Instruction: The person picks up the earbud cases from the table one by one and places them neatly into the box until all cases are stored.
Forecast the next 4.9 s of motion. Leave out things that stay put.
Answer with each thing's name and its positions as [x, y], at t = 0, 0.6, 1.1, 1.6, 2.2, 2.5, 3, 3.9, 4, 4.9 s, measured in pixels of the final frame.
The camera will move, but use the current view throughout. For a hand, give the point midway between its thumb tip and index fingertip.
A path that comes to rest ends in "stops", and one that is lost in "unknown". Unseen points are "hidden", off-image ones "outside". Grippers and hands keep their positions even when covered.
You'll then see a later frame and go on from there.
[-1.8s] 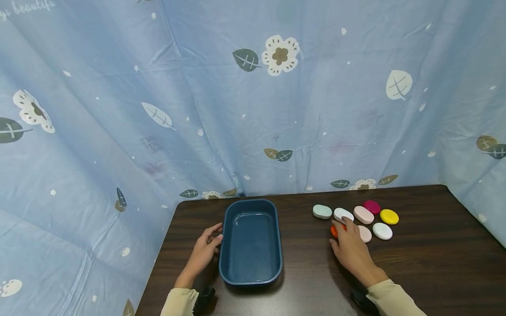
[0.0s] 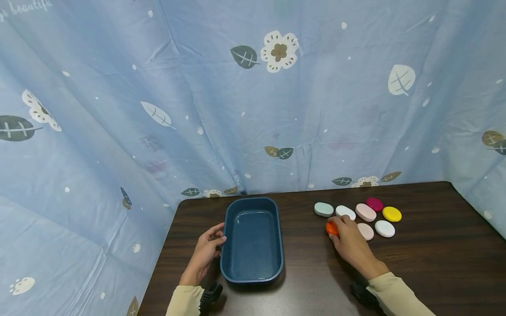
round orange earbud case: [333, 228] [316, 220] [301, 215] [287, 212] [272, 213] [266, 213] [256, 212] [248, 213] [247, 213] [242, 223]
right hand: [330, 231] [313, 223] [297, 217] [282, 215] [267, 216] [261, 217] [251, 216] [242, 215] stops

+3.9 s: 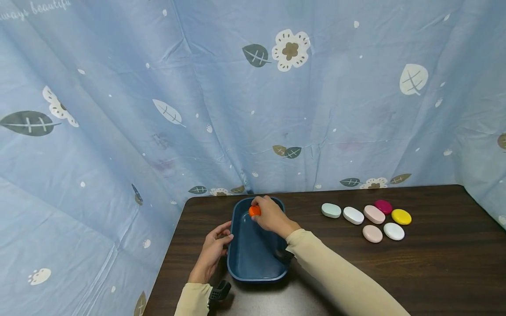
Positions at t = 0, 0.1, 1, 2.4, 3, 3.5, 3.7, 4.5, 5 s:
round orange earbud case: [255, 212] [255, 212] [249, 222] stops
right hand: [249, 214] [249, 214] [247, 215] [311, 209] [335, 212] [336, 215] [336, 214] [330, 211] [325, 214]

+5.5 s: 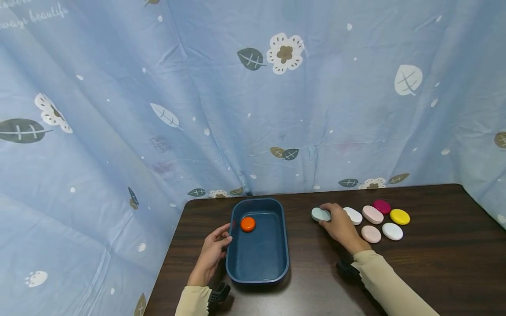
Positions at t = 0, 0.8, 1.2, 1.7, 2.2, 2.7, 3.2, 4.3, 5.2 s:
mint green oval earbud case: [321, 214] [299, 212] [289, 212] [275, 212] [268, 210] [264, 209] [261, 209] [263, 218] [263, 218]
right hand: [321, 217] [298, 214] [288, 213] [272, 214] [265, 212] [261, 211] [259, 211] [261, 210] [308, 210]

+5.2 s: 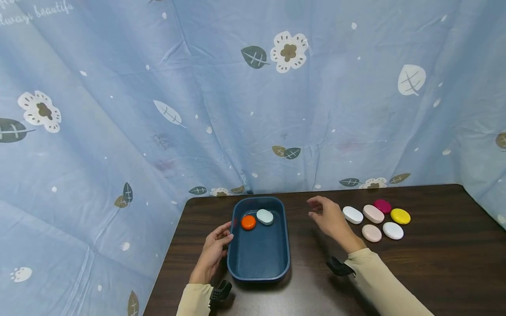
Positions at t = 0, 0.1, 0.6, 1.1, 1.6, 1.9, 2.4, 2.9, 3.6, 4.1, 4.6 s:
round pale pink earbud case: [372, 233] [372, 233] [372, 233] [372, 233] [372, 233] [370, 232] [370, 233] [368, 233] [347, 228] [329, 222] [312, 218]
right hand: [309, 209] [314, 211] [340, 222] [361, 229] [369, 230] [370, 231] [369, 234] [367, 236] [346, 231] [328, 225] [310, 220]

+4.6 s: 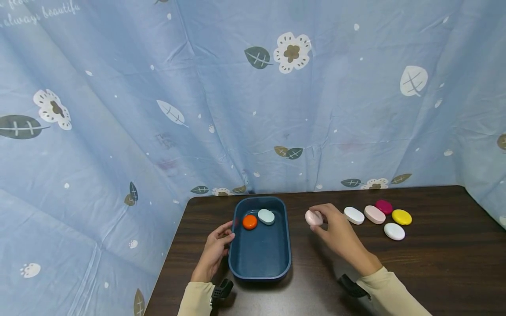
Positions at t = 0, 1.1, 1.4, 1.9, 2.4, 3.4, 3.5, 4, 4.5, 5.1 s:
round pale pink earbud case: [314, 218] [271, 217] [265, 216] [257, 219] [250, 225] [246, 230] [248, 238] stops
right hand: [311, 220] [266, 220] [260, 220] [252, 223] [244, 229] [242, 230] [243, 230] [265, 219] [297, 214] [324, 222]

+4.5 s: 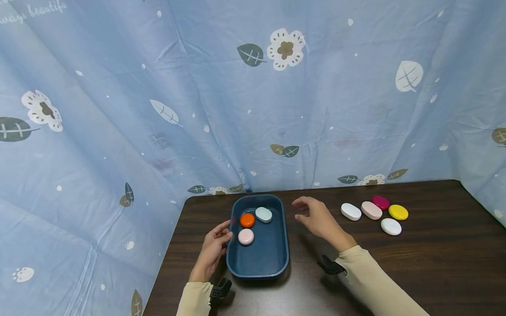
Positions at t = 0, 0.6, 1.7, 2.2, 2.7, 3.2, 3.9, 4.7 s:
white oblong earbud case: [351, 212] [351, 212] [351, 212] [350, 211] [351, 211] [348, 213] [337, 220] [312, 218]
right hand: [294, 212] [321, 219] [350, 219] [357, 216] [357, 217] [350, 216] [338, 223] [313, 221]

